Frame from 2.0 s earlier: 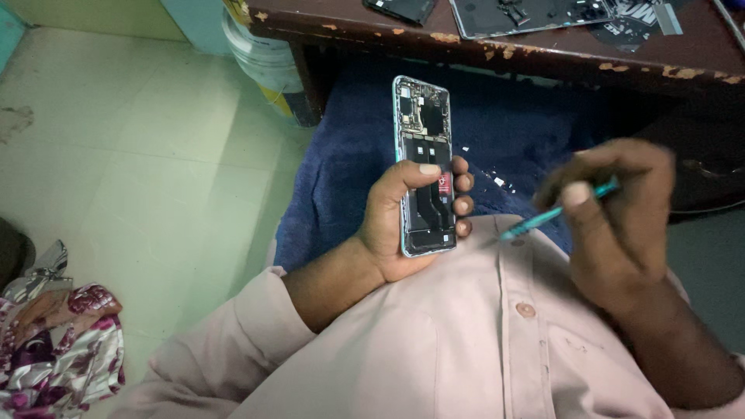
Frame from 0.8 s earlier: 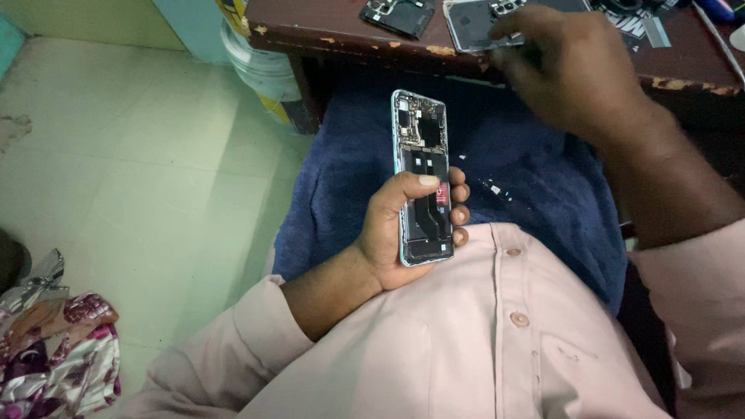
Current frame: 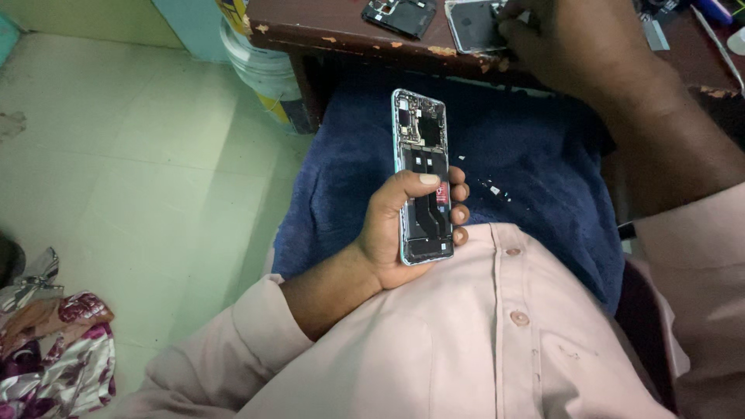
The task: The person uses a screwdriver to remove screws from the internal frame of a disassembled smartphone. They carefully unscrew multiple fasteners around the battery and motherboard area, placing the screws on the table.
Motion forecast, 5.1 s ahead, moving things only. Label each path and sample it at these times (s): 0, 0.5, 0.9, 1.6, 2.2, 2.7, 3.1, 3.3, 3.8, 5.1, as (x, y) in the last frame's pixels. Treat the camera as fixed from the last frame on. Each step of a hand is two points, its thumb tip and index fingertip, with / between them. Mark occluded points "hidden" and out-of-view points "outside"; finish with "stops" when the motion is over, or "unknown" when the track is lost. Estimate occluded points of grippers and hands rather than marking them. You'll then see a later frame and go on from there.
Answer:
teal precision screwdriver: hidden hidden hidden hidden hidden hidden hidden (514, 23) hidden (558, 59)
left hand: (433, 181)/(458, 178) (433, 180)/(457, 177) (435, 181)/(459, 178) (434, 183)/(459, 179) (434, 180)/(458, 178) (432, 180)/(456, 178) (433, 179)/(461, 177) (432, 178)/(462, 177) (433, 179)/(463, 178) (430, 166)/(483, 166)
right hand: (514, 31)/(517, 18) (514, 16)/(521, 9) (511, 14)/(520, 8) (505, 12)/(516, 3) (491, 30)/(510, 15) (503, 14)/(519, 15) (478, 53)/(482, 25) (488, 47)/(483, 28) (514, 25)/(507, 16) (535, 84)/(522, 67)

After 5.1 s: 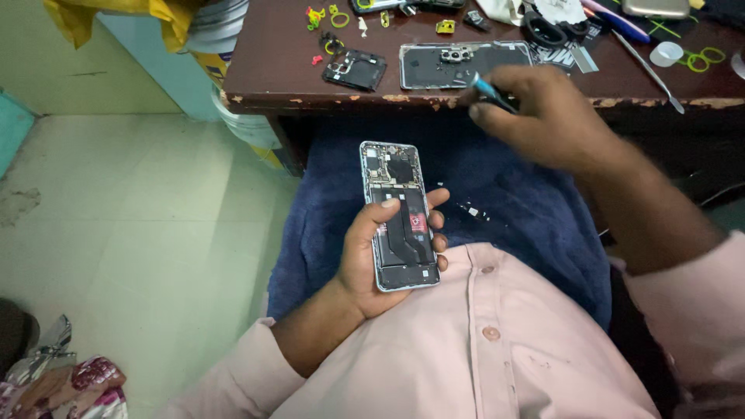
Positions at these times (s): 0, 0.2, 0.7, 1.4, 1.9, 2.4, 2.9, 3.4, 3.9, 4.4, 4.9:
opened smartphone with exposed internals: (399, 215) (398, 217) (397, 220) (397, 219) (399, 221) (417, 241) stops
teal precision screwdriver: (494, 95) (469, 65) (458, 65) (460, 69) (534, 61) (599, 188) (557, 210) (535, 214) (529, 204) stops
left hand: (391, 203)/(443, 196) (391, 204)/(441, 197) (391, 207)/(440, 201) (392, 207)/(441, 202) (387, 206)/(449, 202) (373, 188)/(459, 224) (380, 191)/(458, 225) (384, 191)/(458, 219) (392, 192)/(463, 218) (396, 192)/(461, 222) (395, 194)/(457, 221)
right hand: (477, 118)/(466, 105) (461, 81)/(463, 52) (456, 81)/(449, 60) (459, 85)/(456, 73) (549, 46)/(519, 61) (585, 188)/(635, 152) (551, 208)/(598, 168) (514, 214)/(555, 181) (493, 219)/(541, 170) (495, 217)/(549, 179) (536, 212)/(542, 180)

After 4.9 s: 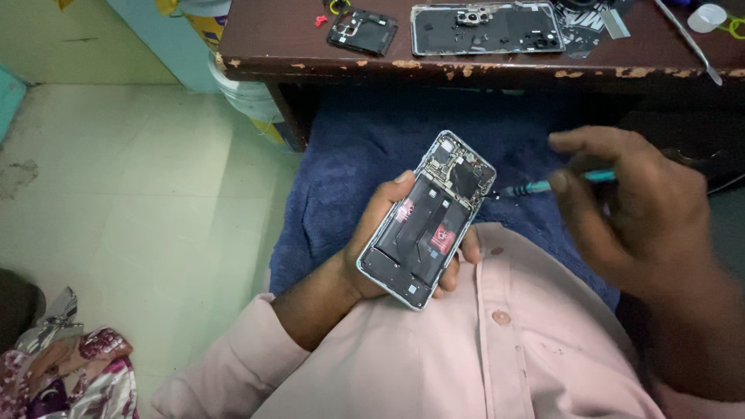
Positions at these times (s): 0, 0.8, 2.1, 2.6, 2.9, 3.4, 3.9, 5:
teal precision screwdriver: (552, 184) (547, 191) (558, 178) (525, 192) (504, 193) (496, 204) (488, 211) (482, 217)
left hand: (406, 170)/(472, 199) (406, 170)/(472, 199) (406, 169)/(472, 198) (412, 170)/(476, 205) (410, 172)/(473, 214) (414, 173)/(472, 231) stops
right hand: (560, 190)/(569, 154) (555, 200)/(550, 162) (560, 186)/(567, 134) (509, 215)/(508, 199) (486, 215)/(487, 189) (487, 232)/(484, 193) (487, 248)/(480, 205) (489, 246)/(482, 210)

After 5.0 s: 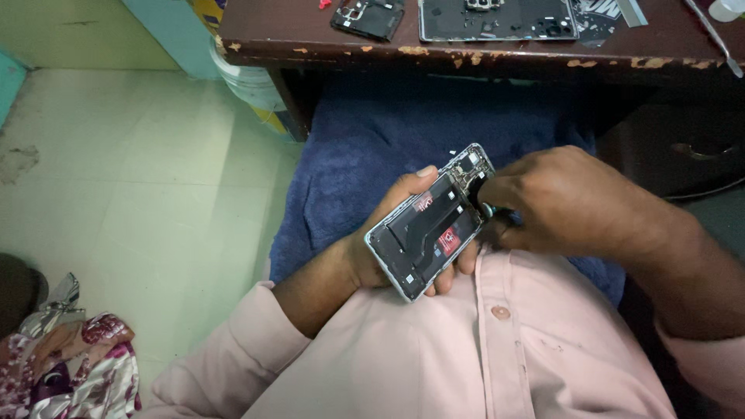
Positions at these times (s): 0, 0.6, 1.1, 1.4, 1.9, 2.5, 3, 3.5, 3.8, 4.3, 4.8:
teal precision screwdriver: (490, 211) (494, 209) hidden hidden hidden outside outside outside outside outside outside
left hand: (424, 164)/(478, 224) (421, 163)/(475, 221) (420, 161)/(478, 215) (419, 159)/(482, 213) (422, 152)/(484, 209) (412, 153)/(479, 205) (414, 153)/(479, 200) (417, 153)/(475, 223) (415, 156)/(480, 203) (415, 151)/(481, 203) (414, 157)/(471, 214)
right hand: (496, 240)/(490, 203) (501, 227)/(493, 198) (564, 40)/(578, 32) outside outside (634, 10)/outside (649, 7)/outside outside (592, 14)/outside (497, 13)/outside (475, 20)/(481, 2)

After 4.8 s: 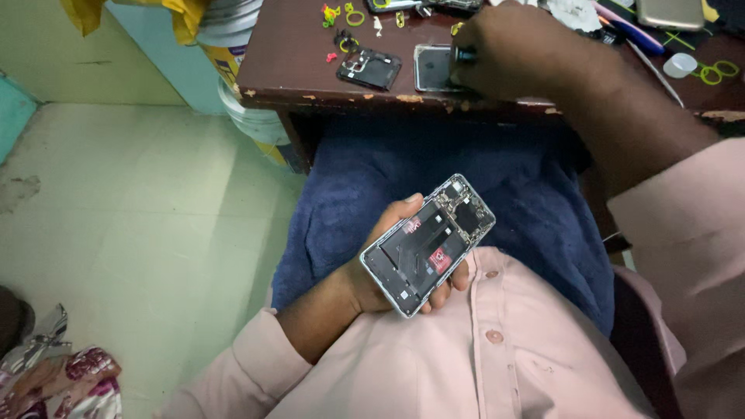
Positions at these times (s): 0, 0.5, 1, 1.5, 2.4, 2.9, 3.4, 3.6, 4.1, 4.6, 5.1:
teal precision screwdriver: (463, 55) (457, 64) (517, 227) (510, 238) (515, 238) (509, 239) (504, 249) (504, 252) (559, 233) (566, 186) (553, 194)
right hand: (465, 74)/(470, 59) (453, 79)/(466, 66) (501, 236)/(504, 231) (500, 246)/(493, 237) (493, 242)/(487, 235) (501, 247)/(489, 237) (496, 253)/(483, 235) (488, 249)/(482, 234) (545, 219)/(526, 211) (562, 194)/(614, 142) (541, 200)/(600, 149)

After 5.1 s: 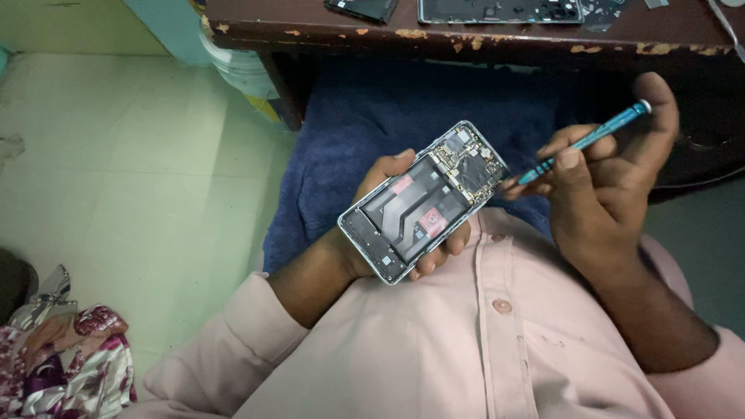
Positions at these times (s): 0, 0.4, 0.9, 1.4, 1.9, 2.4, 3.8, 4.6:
teal precision screwdriver: (577, 145) (574, 147) (573, 146) (573, 149) (560, 186) (560, 196) (555, 194) (550, 193)
right hand: (564, 153)/(639, 90) (555, 154)/(627, 97) (557, 154)/(628, 98) (554, 160)/(632, 104) (546, 191)/(592, 157) (583, 188)/(563, 153) (572, 198)/(549, 152) (577, 192)/(548, 153)

